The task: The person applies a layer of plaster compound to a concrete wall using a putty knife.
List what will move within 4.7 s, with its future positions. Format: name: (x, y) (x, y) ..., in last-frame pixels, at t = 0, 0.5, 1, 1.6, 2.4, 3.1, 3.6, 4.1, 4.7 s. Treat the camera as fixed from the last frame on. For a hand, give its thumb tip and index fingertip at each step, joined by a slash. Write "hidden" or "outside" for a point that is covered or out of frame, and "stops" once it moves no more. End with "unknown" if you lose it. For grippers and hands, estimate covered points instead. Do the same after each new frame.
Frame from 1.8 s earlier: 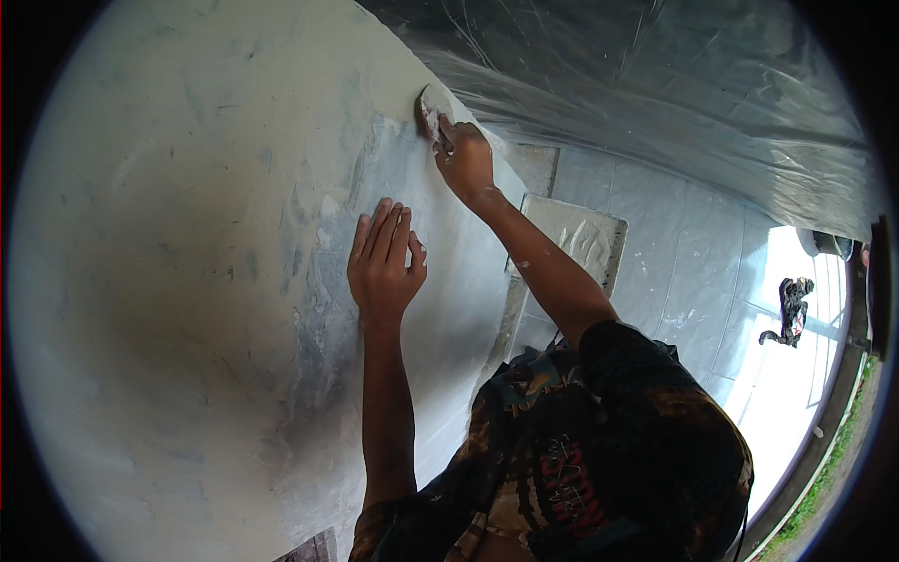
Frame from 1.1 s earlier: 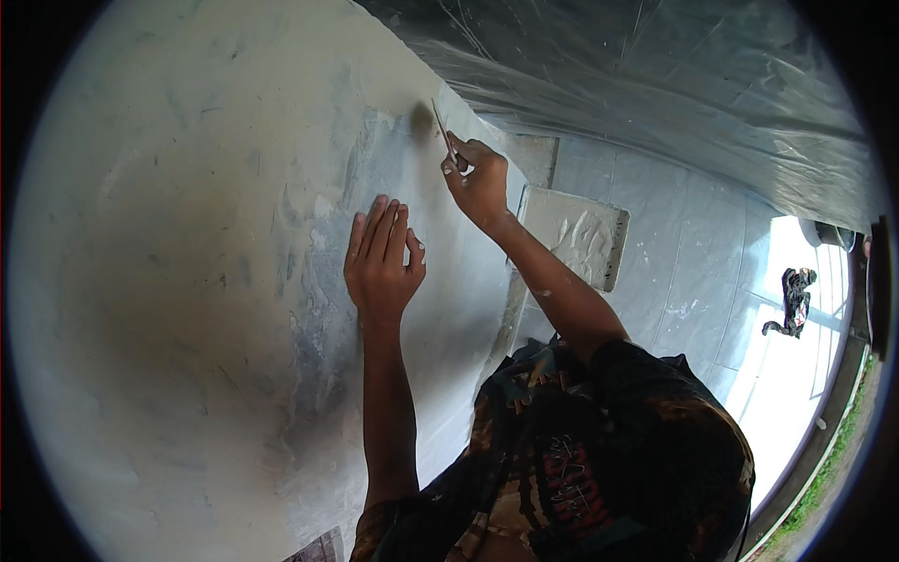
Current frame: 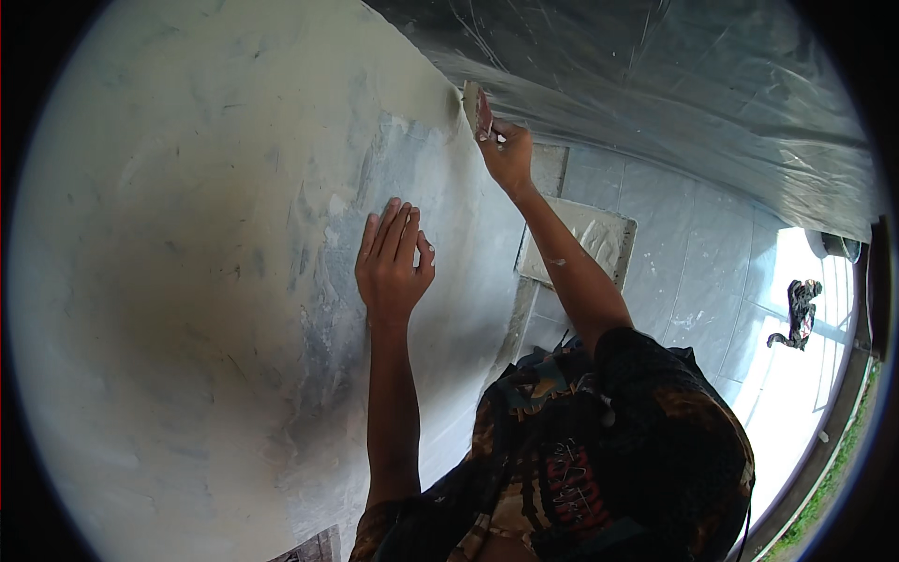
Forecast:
red-handled putty knife: (476, 111) (451, 169) (453, 178) (466, 152) (457, 106) (457, 158) (462, 151) (468, 134) (454, 103)
right hand: (480, 134)/(478, 126) (465, 196)/(461, 182) (461, 203)/(459, 184) (470, 185)/(468, 157) (460, 149)/(463, 116) (460, 184)/(461, 155) (463, 183)/(463, 155) (467, 170)/(467, 143) (455, 145)/(456, 113)

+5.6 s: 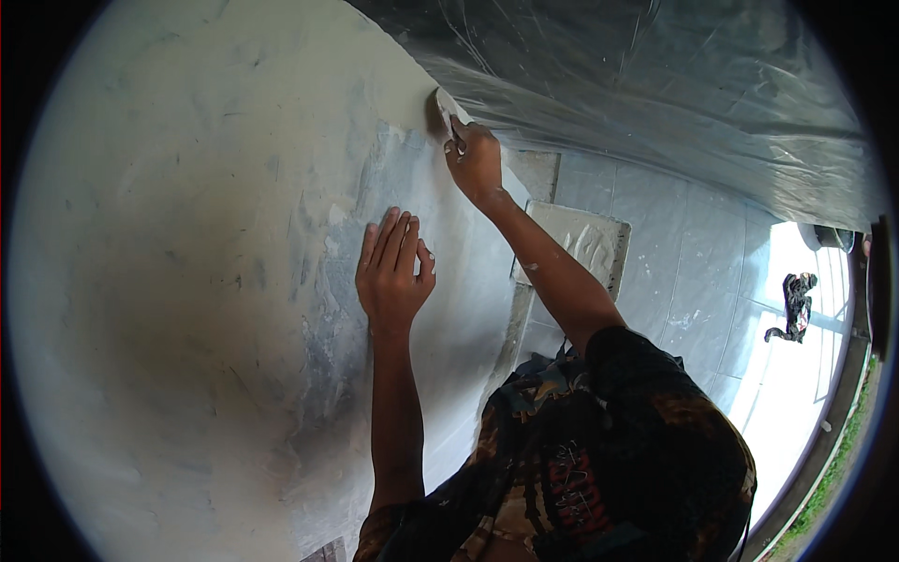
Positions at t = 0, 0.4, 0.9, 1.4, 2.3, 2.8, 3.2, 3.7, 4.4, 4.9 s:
red-handled putty knife: (449, 114) (464, 127) (467, 127) (466, 128) (463, 126) (446, 126) (452, 223) (518, 268) (560, 307) (587, 260)
right hand: (447, 155)/(450, 126) (462, 166)/(464, 138) (464, 163)/(468, 136) (465, 161)/(469, 138) (457, 165)/(459, 134) (444, 164)/(446, 133) (464, 254)/(455, 229) (527, 285)/(515, 276) (567, 319)/(559, 310) (595, 274)/(589, 264)

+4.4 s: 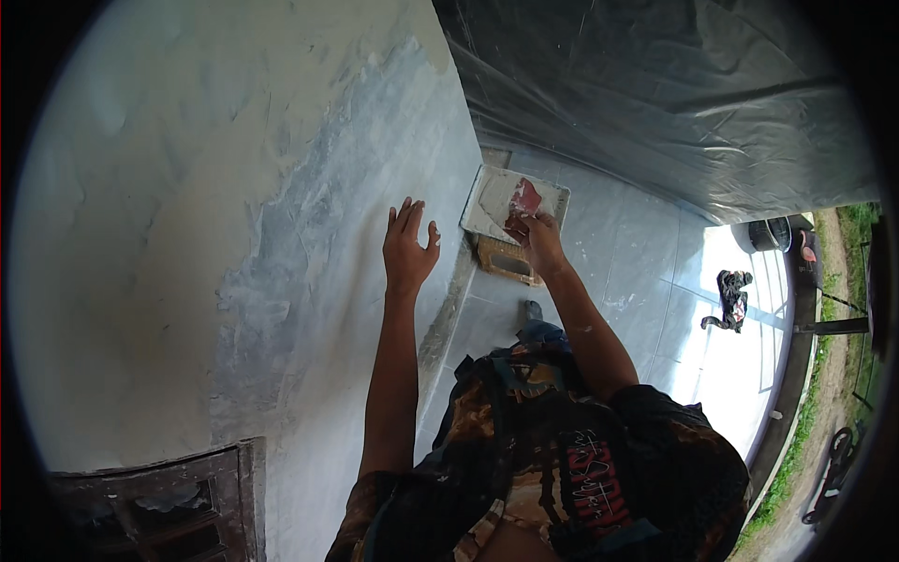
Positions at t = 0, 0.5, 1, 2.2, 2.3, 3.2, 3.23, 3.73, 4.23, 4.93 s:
red-handled putty knife: (513, 201) (534, 191) (534, 232) (515, 249) (517, 249) (510, 215) (510, 211) (488, 175) (479, 137) (420, 55)
left hand: (429, 224)/(423, 205) (467, 210)/(461, 194) (486, 244)/(481, 232) (494, 264)/(489, 253) (495, 266)/(490, 254) (466, 242)/(463, 225) (465, 238)/(461, 221) (423, 196)/(419, 171) (396, 191)/(387, 162) (389, 141)/(387, 117)
right hand: (518, 212)/(511, 205) (541, 201)/(536, 196) (540, 231)/(537, 226) (525, 248)/(512, 239) (526, 249)/(515, 242) (520, 218)/(510, 214) (519, 214)/(510, 211) (503, 180)/(493, 176) (485, 153)/(477, 149) (421, 78)/(423, 55)

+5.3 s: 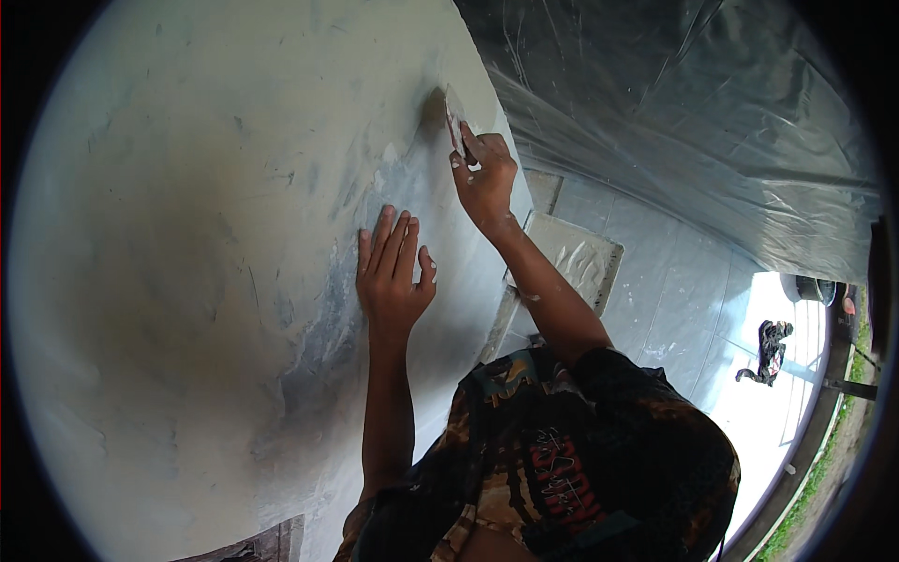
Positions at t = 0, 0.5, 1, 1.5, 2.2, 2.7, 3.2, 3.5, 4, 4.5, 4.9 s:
red-handled putty knife: (455, 124) (454, 110) (439, 120) (424, 141) (441, 113) (448, 105) (429, 115) (441, 120) (432, 104) (429, 112) (436, 100)
right hand: (454, 161)/(456, 126) (451, 154)/(455, 119) (441, 163)/(446, 126) (431, 183)/(434, 145) (439, 159)/(443, 121) (445, 150)/(450, 113) (432, 162)/(436, 124) (442, 158)/(446, 120) (434, 144)/(438, 106) (431, 154)/(437, 119) (433, 145)/(443, 107)

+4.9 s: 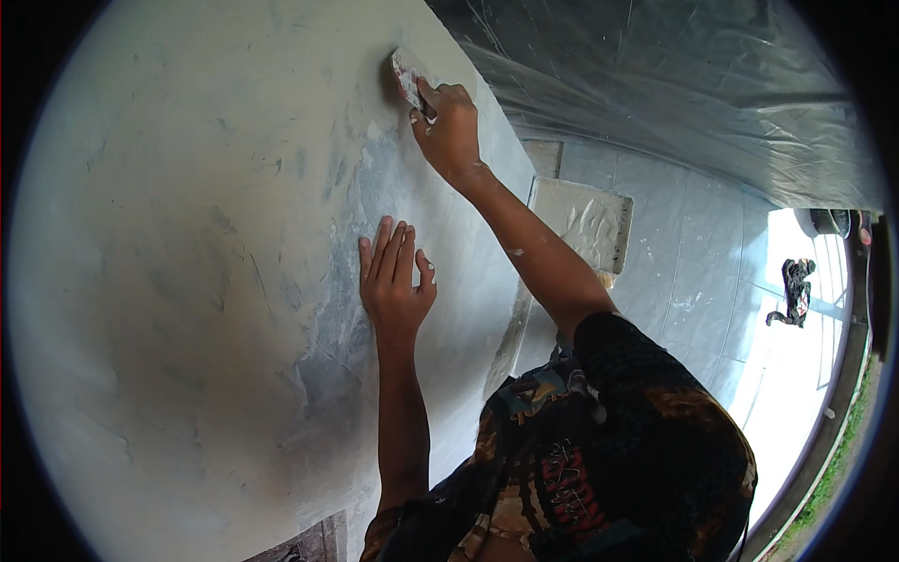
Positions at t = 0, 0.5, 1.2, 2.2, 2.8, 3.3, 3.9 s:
red-handled putty knife: (409, 79) (400, 83) (382, 147) (398, 90) (394, 155) (409, 151) (409, 106)
right hand: (415, 122)/(416, 84) (410, 124)/(410, 87) (397, 181)/(388, 140) (409, 132)/(409, 94) (413, 182)/(408, 144) (418, 184)/(414, 147) (416, 151)/(414, 115)

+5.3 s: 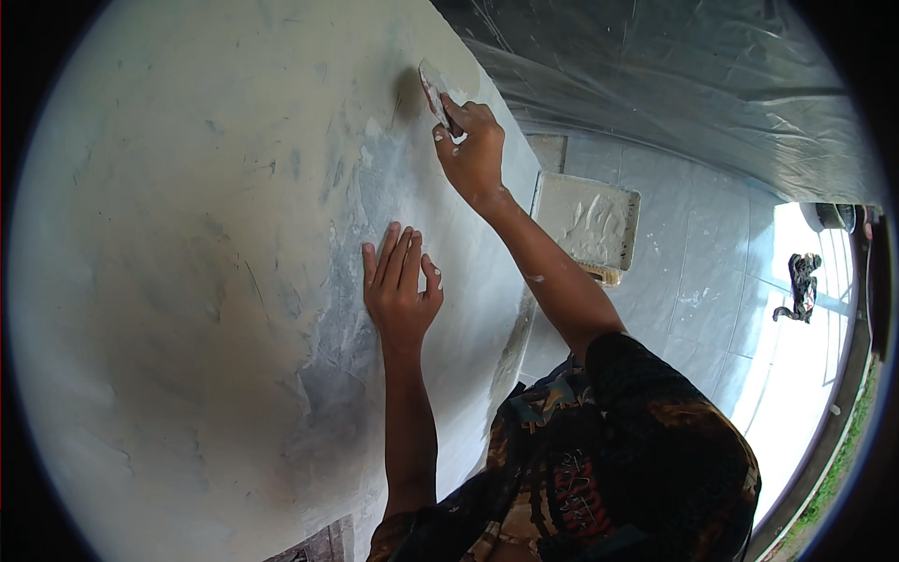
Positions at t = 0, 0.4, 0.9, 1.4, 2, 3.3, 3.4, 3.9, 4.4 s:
red-handled putty knife: (434, 94) (409, 147) (418, 134) (395, 169) (423, 125) (598, 230) (601, 243) (577, 285) (603, 302)
left hand: (416, 260)/(418, 238) (417, 262)/(416, 240) (416, 265)/(418, 244) (418, 265)/(417, 244) (416, 263)/(417, 243) (509, 273)/(504, 251) (524, 281)/(519, 261) (549, 306)/(543, 291) (550, 309)/(544, 295)
right hand: (437, 136)/(436, 101) (422, 185)/(417, 145) (427, 179)/(421, 137) (413, 200)/(406, 158) (427, 170)/(422, 131) (601, 244)/(598, 238) (604, 256)/(604, 251) (588, 293)/(585, 291) (598, 310)/(596, 308)

